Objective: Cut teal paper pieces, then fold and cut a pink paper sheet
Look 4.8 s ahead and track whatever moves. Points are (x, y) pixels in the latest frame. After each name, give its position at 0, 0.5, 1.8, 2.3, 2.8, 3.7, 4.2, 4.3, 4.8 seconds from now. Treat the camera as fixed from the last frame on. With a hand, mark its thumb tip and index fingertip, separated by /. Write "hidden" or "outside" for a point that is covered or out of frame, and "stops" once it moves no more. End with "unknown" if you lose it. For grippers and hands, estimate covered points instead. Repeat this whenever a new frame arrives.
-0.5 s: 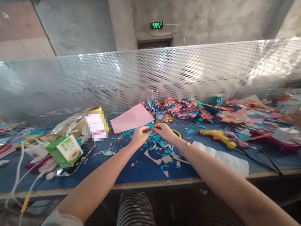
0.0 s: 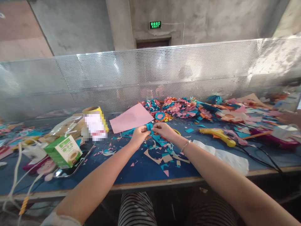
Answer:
left hand: (153, 132)/(151, 131) (150, 129)/(146, 129) (152, 127)/(150, 125) stops
right hand: (151, 129)/(154, 131) (154, 128)/(154, 126) (157, 126)/(152, 126) (154, 126)/(152, 126) (153, 126)/(151, 126) stops

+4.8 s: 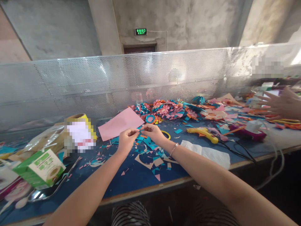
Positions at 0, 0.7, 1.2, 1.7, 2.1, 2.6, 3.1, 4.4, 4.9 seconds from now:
right hand: (140, 132)/(141, 131) (141, 131)/(143, 131) (146, 127)/(145, 127) (142, 132)/(137, 131) (146, 126)/(142, 123) (148, 129)/(142, 129) (147, 131)/(142, 131) (144, 132)/(140, 131) (143, 132)/(141, 131)

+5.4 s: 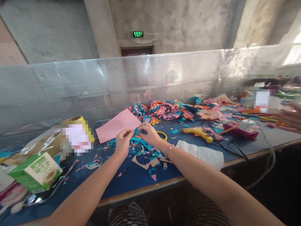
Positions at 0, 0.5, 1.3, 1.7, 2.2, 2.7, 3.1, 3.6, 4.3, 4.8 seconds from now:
left hand: (135, 131)/(133, 131) (135, 131)/(134, 131) (137, 134)/(134, 132) (138, 135)/(136, 132) (139, 136)/(137, 134) (138, 136)/(137, 137) (139, 136)/(135, 136) (136, 134)/(132, 135) stops

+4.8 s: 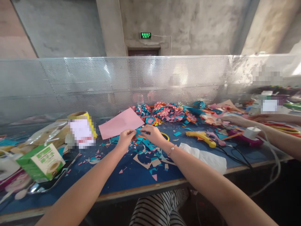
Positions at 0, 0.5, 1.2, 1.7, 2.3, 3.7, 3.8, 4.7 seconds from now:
left hand: (138, 131)/(137, 132) (139, 132)/(137, 132) (140, 131)/(138, 133) (140, 133)/(139, 134) (143, 135)/(140, 137) (143, 133)/(140, 133) stops

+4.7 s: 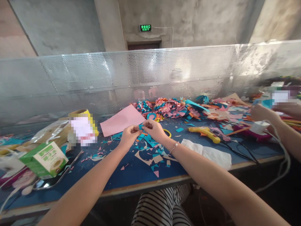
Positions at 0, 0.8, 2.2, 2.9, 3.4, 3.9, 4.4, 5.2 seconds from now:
left hand: (143, 131)/(141, 130) (141, 131)/(138, 131) (143, 131)/(140, 136) (142, 131)/(141, 134) (140, 131)/(140, 129) stops

